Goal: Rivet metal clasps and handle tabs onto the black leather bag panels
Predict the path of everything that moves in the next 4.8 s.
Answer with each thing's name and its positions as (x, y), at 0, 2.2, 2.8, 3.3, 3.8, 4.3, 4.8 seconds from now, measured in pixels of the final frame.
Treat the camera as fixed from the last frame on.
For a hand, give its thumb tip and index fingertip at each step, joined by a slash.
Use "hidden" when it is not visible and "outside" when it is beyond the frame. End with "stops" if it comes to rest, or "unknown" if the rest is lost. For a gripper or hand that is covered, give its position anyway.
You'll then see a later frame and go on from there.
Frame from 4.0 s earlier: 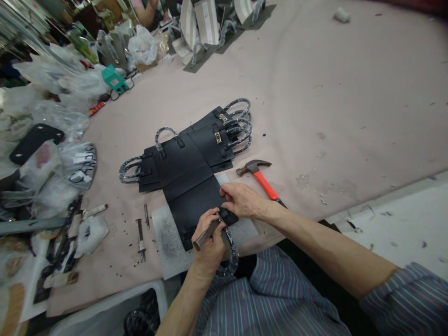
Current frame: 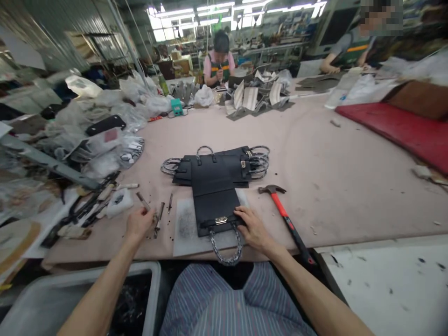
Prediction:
short pronged metal punch: (146, 203) (144, 216) stops
left hand: (154, 208)/(152, 217) (172, 234)/(176, 224) (209, 225)/(211, 218) (203, 227)/(212, 225) (196, 229)/(209, 230) (201, 230)/(211, 225) (195, 229)/(202, 223)
right hand: (242, 226)/(232, 212) (236, 224)/(231, 216) (241, 226)/(234, 216) (236, 219)/(233, 221) (239, 222)/(234, 225) (243, 223)/(233, 213) (241, 225)/(233, 212)

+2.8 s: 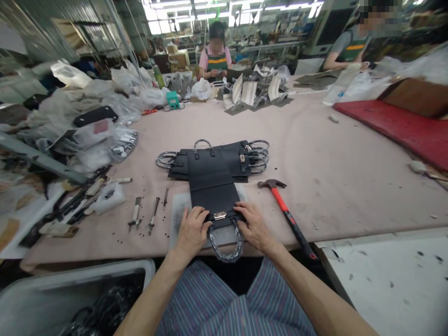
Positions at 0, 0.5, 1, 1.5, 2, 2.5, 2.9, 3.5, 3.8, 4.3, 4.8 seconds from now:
long flat pronged metal punch: (154, 214) (154, 214) (154, 214) (154, 214) (154, 214) (154, 214) (155, 212) (171, 201) (195, 198) (202, 209) (205, 209)
left hand: (208, 221)/(210, 213) (201, 222)/(210, 220) (194, 225)/(207, 226) (199, 226)/(209, 220) (192, 225)/(200, 218) (140, 214)/(133, 221) (155, 215)/(148, 220) (181, 207)/(176, 206) (206, 203)/(201, 201) (211, 213)/(211, 210) (213, 214)/(213, 211)
right hand: (241, 221)/(234, 211) (236, 214)/(232, 217) (239, 217)/(233, 220) (243, 218)/(232, 207) stops

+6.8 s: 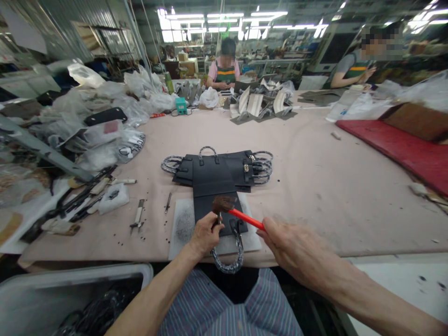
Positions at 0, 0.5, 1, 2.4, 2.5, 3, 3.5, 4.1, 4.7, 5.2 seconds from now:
claw hammer with red and black handle: (259, 225) (283, 223) (286, 229) (286, 229) (286, 229) (286, 229) (286, 229) (292, 237) (307, 210) (275, 214)
right hand: (269, 227)/(274, 236) (280, 221)/(283, 233) (251, 221)/(245, 213) (242, 222)/(235, 215) (242, 222)/(236, 215) (242, 222)/(236, 215) (242, 222)/(236, 215) (281, 231)/(282, 230) (285, 204)/(284, 217) (271, 216)/(277, 227)

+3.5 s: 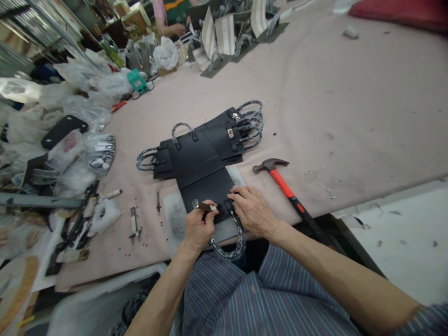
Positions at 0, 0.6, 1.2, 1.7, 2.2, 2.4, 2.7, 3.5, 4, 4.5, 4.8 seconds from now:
claw hammer with red and black handle: (289, 194) (295, 203) (296, 191) (261, 194) (282, 186) (281, 192) (286, 195) stops
long flat pronged metal punch: (204, 206) (213, 199) (214, 198) (217, 201) (214, 201) (213, 199) (202, 201) (144, 215) (144, 217) stops
thin metal punch: (158, 202) (158, 202) (158, 202) (158, 202) (158, 202) (158, 202) (158, 202) (158, 202) (159, 200) (200, 204) (202, 205)
left hand: (213, 210)/(215, 206) (214, 212)/(216, 208) (214, 212)/(217, 208) (215, 212)/(217, 209) (213, 213)/(216, 210) (214, 213)/(215, 210) (210, 210)/(213, 208) (140, 223)/(142, 223) (162, 203)/(156, 208) (203, 207)/(204, 207) (204, 209)/(205, 206)
right hand: (233, 204)/(226, 198) (281, 201)/(282, 200) (249, 204)/(260, 214) (245, 212)/(260, 220) (278, 189)/(282, 202) (265, 195)/(262, 186) (226, 213)/(219, 203) stops

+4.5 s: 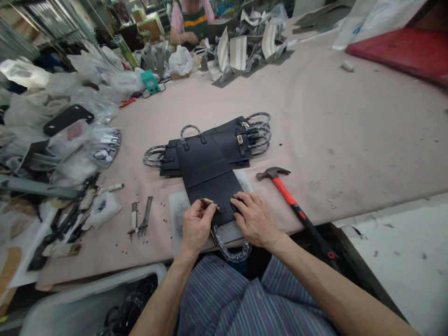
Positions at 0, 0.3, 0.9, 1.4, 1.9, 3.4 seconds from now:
thin metal punch: (209, 203) (210, 205) (214, 205) (217, 206) stops
left hand: (214, 205)/(214, 205) (213, 208)/(214, 205) (217, 208)/(220, 207) (220, 209)/(224, 210) (219, 210)/(223, 210) (223, 211)/(223, 205)
right hand: (236, 213)/(230, 201) (237, 213)/(230, 201) (238, 213)/(230, 201) (268, 202)/(267, 190) (281, 198)/(282, 209) (282, 198)/(279, 193)

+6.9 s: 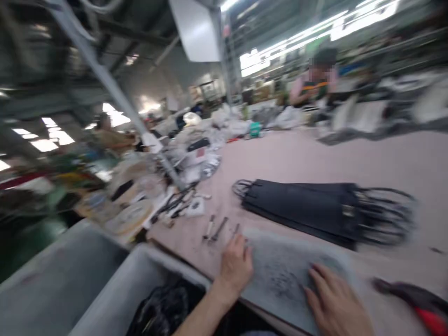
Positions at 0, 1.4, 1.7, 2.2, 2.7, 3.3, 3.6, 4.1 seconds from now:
black leather bag panel with handles: (305, 207) (305, 207) (304, 201) (320, 206) (285, 238) (287, 236) stops
left hand: (252, 251)/(256, 244) (367, 216)/(373, 224) (387, 235)/(402, 223) (374, 252)/(381, 265) (274, 325)/outside (278, 316)/(291, 332) (283, 321)/(296, 335) (225, 230)/(222, 227)
right hand: (293, 286)/(285, 268) (311, 283)/(313, 263) (314, 284)/(313, 262) (324, 281)/(322, 263) (344, 288)/(337, 278) (325, 296)/(319, 288) stops

